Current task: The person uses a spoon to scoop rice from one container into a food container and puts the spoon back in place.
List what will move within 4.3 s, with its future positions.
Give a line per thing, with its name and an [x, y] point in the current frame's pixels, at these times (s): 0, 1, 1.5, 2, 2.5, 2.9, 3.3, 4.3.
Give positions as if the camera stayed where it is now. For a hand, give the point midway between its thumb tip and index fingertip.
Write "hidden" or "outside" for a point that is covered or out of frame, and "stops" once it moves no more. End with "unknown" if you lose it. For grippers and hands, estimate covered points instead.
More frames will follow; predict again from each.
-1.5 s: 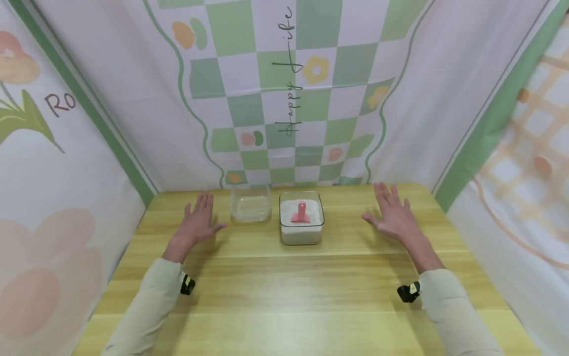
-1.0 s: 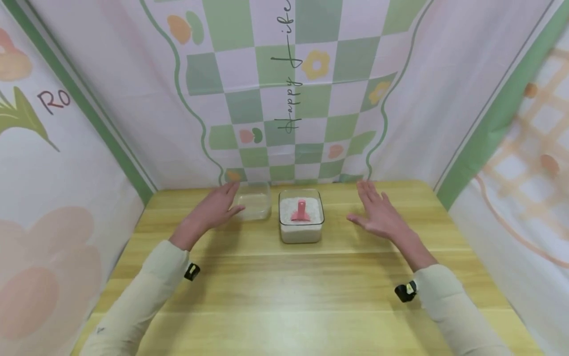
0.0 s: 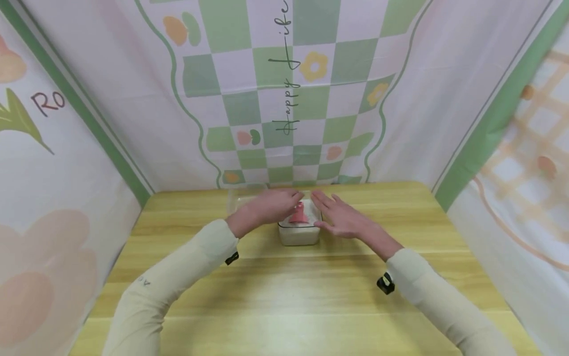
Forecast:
pink plastic scoop: [300, 215] [297, 217] [291, 200] [295, 203] [293, 207] [292, 209] [289, 211] [286, 206]
left hand: [311, 204] [312, 210] [294, 190] [300, 205] [300, 207] [293, 215] [286, 217] [278, 215]

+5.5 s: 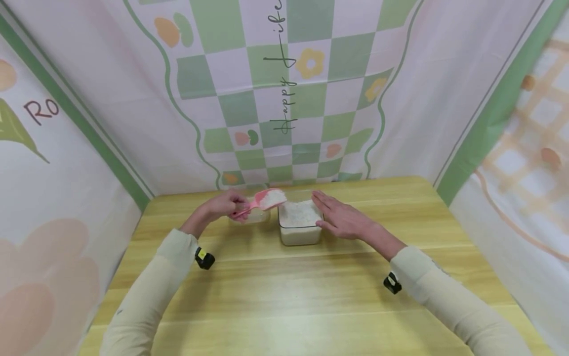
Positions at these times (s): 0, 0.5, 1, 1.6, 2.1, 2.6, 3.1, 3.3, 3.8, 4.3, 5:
pink plastic scoop: [266, 200] [252, 200] [245, 201] [244, 202] [242, 201] [239, 200] [238, 199] [237, 199] [241, 196] [245, 192] [265, 191]
left hand: [259, 211] [246, 213] [241, 212] [241, 211] [240, 209] [238, 208] [235, 208] [233, 207] [240, 204] [242, 200] [261, 195]

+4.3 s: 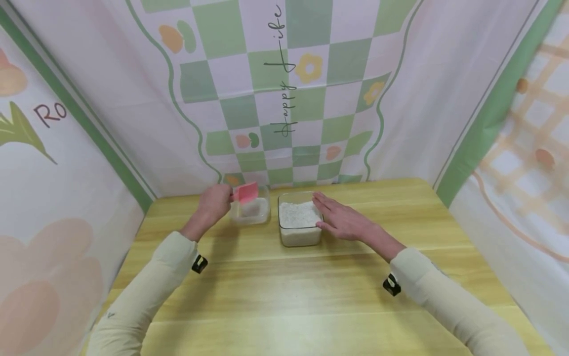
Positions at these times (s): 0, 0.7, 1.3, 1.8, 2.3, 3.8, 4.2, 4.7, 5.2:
pink plastic scoop: [245, 193] [265, 192] [284, 197] [290, 202] [301, 207] [294, 211] [293, 209] [289, 209] [287, 207]
left hand: [243, 201] [262, 196] [278, 197] [292, 201] [308, 207] [291, 209] [288, 210] [283, 214] [281, 215]

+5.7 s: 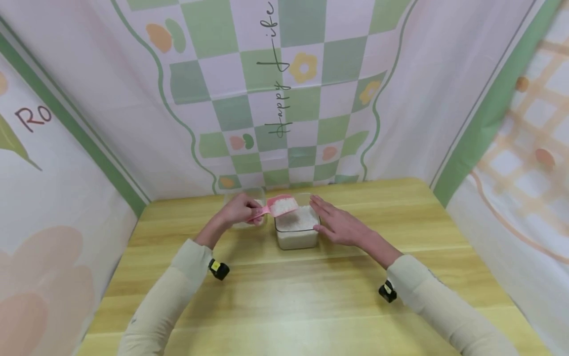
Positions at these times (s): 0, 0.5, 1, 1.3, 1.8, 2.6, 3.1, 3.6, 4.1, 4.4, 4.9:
pink plastic scoop: [279, 206] [270, 204] [259, 204] [253, 205] [243, 207] [239, 209] [237, 210] [235, 210] stops
left hand: [274, 214] [264, 212] [253, 214] [248, 214] [241, 217] [238, 216] [236, 215] [232, 215] [230, 215] stops

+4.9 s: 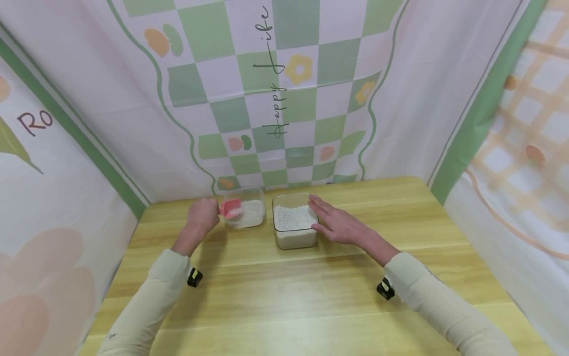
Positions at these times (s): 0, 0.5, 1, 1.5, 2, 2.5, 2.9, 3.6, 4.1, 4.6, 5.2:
pink plastic scoop: [230, 208] [238, 207] [247, 201] [263, 199] [280, 203] [290, 207] [295, 212] [296, 214] [296, 217] [293, 215] [288, 212]
left hand: [225, 216] [234, 215] [246, 210] [258, 209] [275, 208] [287, 209] [295, 211] [295, 215] [295, 218] [288, 218] [282, 217]

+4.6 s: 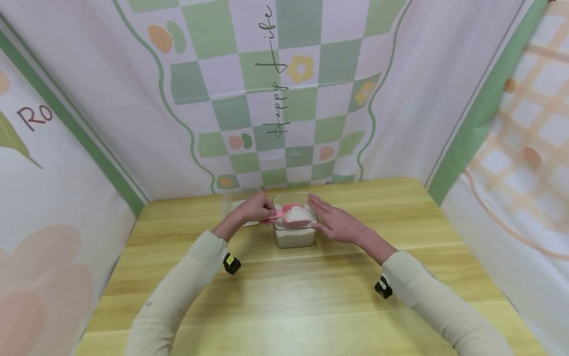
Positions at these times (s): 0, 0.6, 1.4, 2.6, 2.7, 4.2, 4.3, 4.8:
pink plastic scoop: [293, 214] [288, 211] [280, 206] [243, 206] [242, 206] [231, 204] stops
left hand: [288, 217] [282, 216] [275, 214] [240, 215] [239, 215] [232, 212] stops

